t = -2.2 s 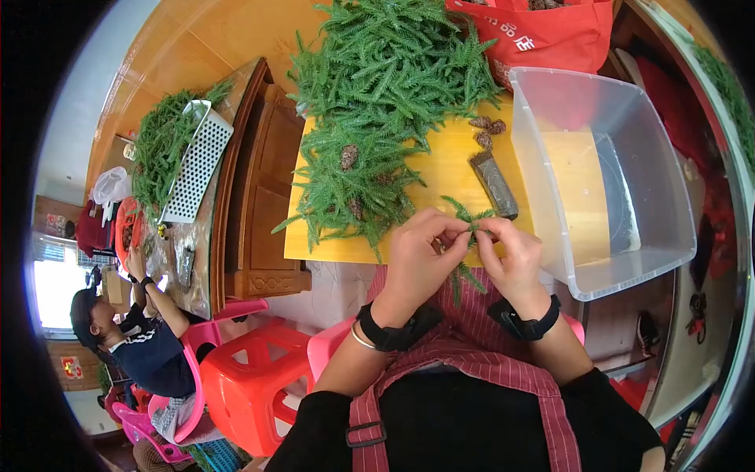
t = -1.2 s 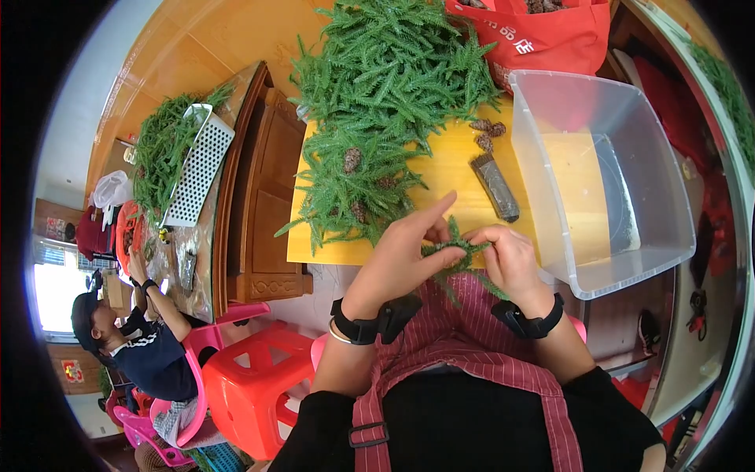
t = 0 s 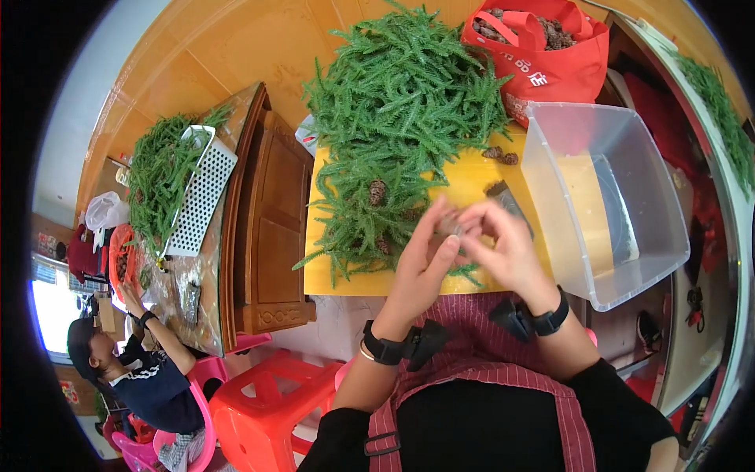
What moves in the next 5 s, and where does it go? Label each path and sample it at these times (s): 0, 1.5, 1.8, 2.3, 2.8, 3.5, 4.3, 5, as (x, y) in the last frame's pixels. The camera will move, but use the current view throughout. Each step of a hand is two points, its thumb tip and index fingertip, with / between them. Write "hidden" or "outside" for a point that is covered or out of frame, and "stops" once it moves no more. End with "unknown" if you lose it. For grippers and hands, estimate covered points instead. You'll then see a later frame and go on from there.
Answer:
small brown pine cone: (449, 225) hidden hidden (403, 244) (446, 239) (487, 246) (498, 251) (496, 256)
wrapped bundle of dark wires: (507, 205) (496, 239) (489, 243) (502, 218) stops
thin dark wire: hidden hidden (460, 232) (492, 228) (529, 224) (508, 245) (513, 246) hidden
left hand: (451, 234)/(452, 205) (465, 234)/(471, 227) (451, 232)/(454, 228) (427, 230)/(423, 228) (464, 249)/(464, 225) (492, 263)/(479, 227) (481, 253)/(486, 235) (474, 256)/(486, 242)
right hand: (460, 238)/(463, 221) (497, 258)/(494, 214) (494, 263)/(488, 220) (510, 229)/(509, 195) (541, 224)/(526, 207) (526, 239)/(529, 233) (519, 247)/(523, 237) (508, 251)/(510, 241)

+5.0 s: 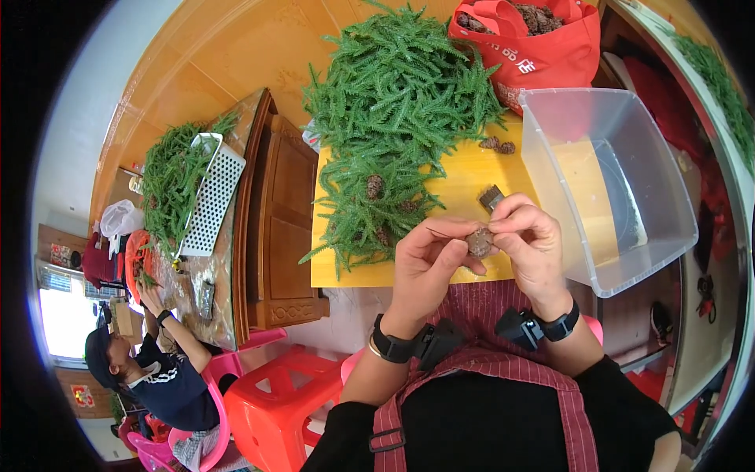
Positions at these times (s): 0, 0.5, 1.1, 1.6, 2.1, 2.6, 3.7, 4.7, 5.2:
small brown pine cone: (479, 242) (477, 255) (471, 258) (467, 242) (465, 253) (469, 266) (484, 280) (488, 283) (489, 287)
thin dark wire: hidden hidden (477, 244) (449, 230) (460, 228) hidden (508, 278) (493, 261) (491, 263)
left hand: (456, 242)/(469, 228) (451, 243)/(464, 234) (451, 246)/(462, 243) (465, 242)/(474, 220) (469, 258)/(481, 234) (473, 274)/(481, 278) (483, 285)/(495, 273) (486, 290)/(504, 275) (491, 294)/(506, 279)
right hand: (493, 237)/(493, 227) (497, 248)/(494, 237) (487, 253)/(488, 249) (482, 241)/(484, 235) (479, 253)/(485, 247) (481, 274)/(489, 266) (482, 253)/(489, 250) (491, 242)/(490, 246) (491, 243)/(497, 247)

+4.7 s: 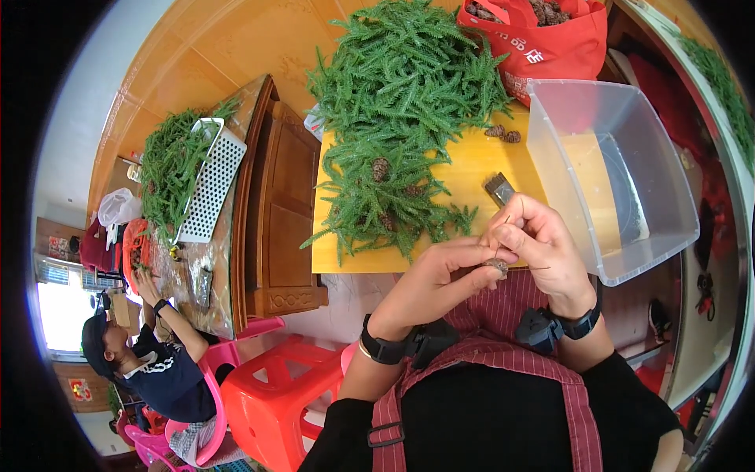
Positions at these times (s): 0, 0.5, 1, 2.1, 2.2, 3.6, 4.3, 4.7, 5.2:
small brown pine cone: (495, 268) (496, 271) (473, 243) (476, 250) (475, 251) (486, 268) stops
thin dark wire: (500, 245) (499, 247) (466, 209) (465, 225) (465, 225) (506, 241) (507, 239) (511, 252) (508, 249)
left hand: (493, 275)/(511, 260) (498, 279)/(513, 264) (471, 245)/(487, 228) (477, 255)/(487, 242) (477, 254)/(487, 241) (480, 254)/(498, 267) (482, 272)/(481, 254) (479, 269)/(478, 251) (481, 270)/(474, 254)
right hand: (499, 226)/(499, 230) (499, 226)/(505, 231) (497, 253)/(498, 234) (495, 249)/(507, 248) (495, 249)/(508, 249) (494, 264)/(509, 258) (500, 266)/(513, 247) (515, 259)/(514, 231) (501, 269)/(504, 237)

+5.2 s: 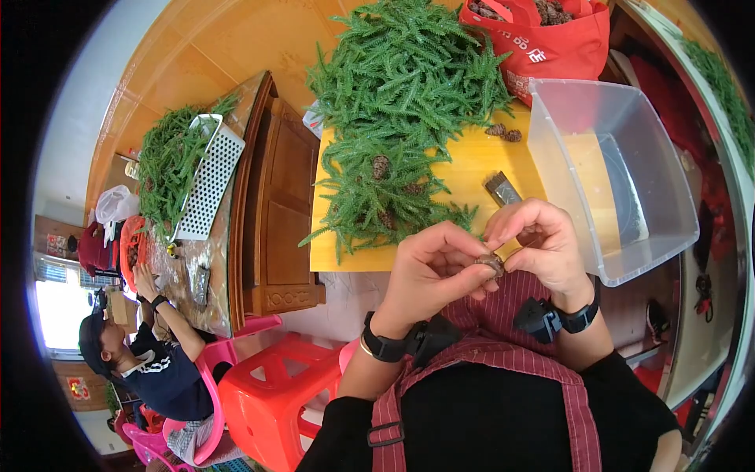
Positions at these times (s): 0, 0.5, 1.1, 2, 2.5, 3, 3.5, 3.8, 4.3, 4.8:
small brown pine cone: (490, 264) (487, 262) (487, 261) (474, 253) (484, 249) (482, 246) (485, 246) (486, 247) (479, 234) (481, 241)
thin dark wire: (511, 249) (514, 249) (509, 246) (501, 236) (500, 238) (504, 240) (505, 235) (504, 237) (494, 222) (498, 222)
left hand: (483, 269)/(477, 253) (485, 270)/(480, 254) (484, 266)/(483, 247) (484, 257)/(483, 243) (486, 258)/(481, 241) (486, 254)/(482, 239) (473, 234)/(487, 220) (476, 239)/(485, 233) (481, 242)/(472, 225) (456, 221)/(476, 211)
right hand: (504, 269)/(508, 237) (503, 268)/(516, 247) (505, 252)/(506, 242) (501, 240)/(507, 238) (503, 244)/(505, 239) (505, 243)/(510, 238) (507, 240)/(509, 236) (503, 242)/(510, 237) (499, 224)/(506, 224) (500, 230)/(510, 227)

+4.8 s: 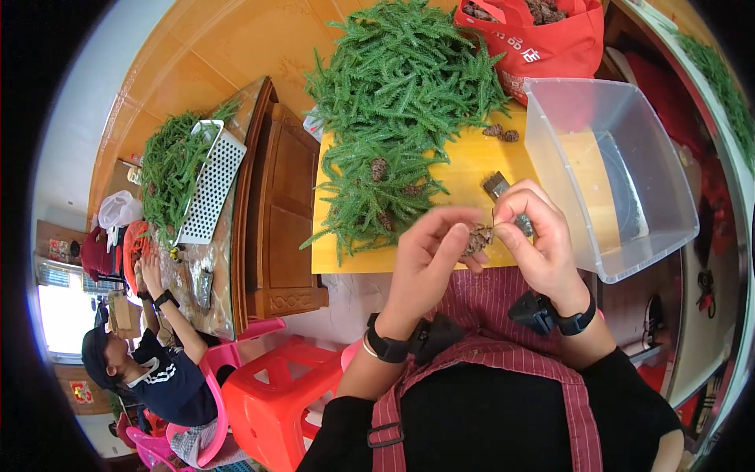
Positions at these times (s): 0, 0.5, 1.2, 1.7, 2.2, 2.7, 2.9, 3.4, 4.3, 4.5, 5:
green artificial pine sprig: (456, 212) (456, 212) (456, 212) (456, 212) (464, 231) (476, 209) (484, 204) (479, 213) (465, 199) (456, 180) (459, 171)
small brown pine cone: (477, 240) (480, 235) (486, 237) (481, 236) (506, 238) (516, 249) (508, 254) (501, 259) (482, 262) (486, 258) (480, 224)
thin dark wire: (493, 221) (499, 216) (507, 221) (489, 219) (507, 224) (521, 229) hidden hidden hidden hidden hidden
left hand: (451, 220)/(472, 210) (469, 233)/(477, 211) (485, 250)/(481, 221) (484, 248)/(470, 219) (452, 242)/(442, 227) (458, 230)/(454, 221) (461, 233)/(455, 221) (457, 242)/(447, 229) (475, 235)/(458, 200) (447, 213)/(445, 186) (439, 188)/(438, 157)
right hand: (495, 228)/(505, 225) (502, 231)/(496, 204) (508, 236)/(504, 220) (499, 227)/(493, 219) (516, 218)/(514, 221) (525, 228)/(528, 232) (517, 239)/(524, 242) (512, 241)/(518, 243) (491, 257)/(497, 256) (492, 250)/(500, 251) (487, 213)/(491, 205)

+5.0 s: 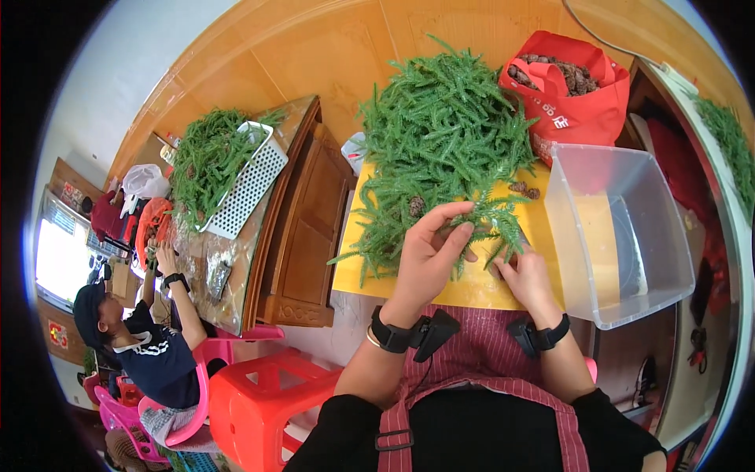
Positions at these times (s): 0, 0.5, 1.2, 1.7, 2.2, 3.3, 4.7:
green artificial pine sprig: (490, 217) (510, 229) (509, 227) (508, 230) (512, 235) (501, 242) (500, 247)
left hand: (471, 229)/(474, 203) (496, 236)/(493, 211) (488, 228)/(492, 207) (490, 228)/(492, 212) (497, 233)/(497, 216) (486, 236)/(487, 219) (485, 241)/(480, 228)
right hand: (504, 259)/(508, 253) (530, 238)/(534, 220) (521, 252)/(519, 245) (525, 234)/(530, 227) (509, 245)/(529, 239) (521, 239)/(523, 227) (513, 247)/(520, 238)

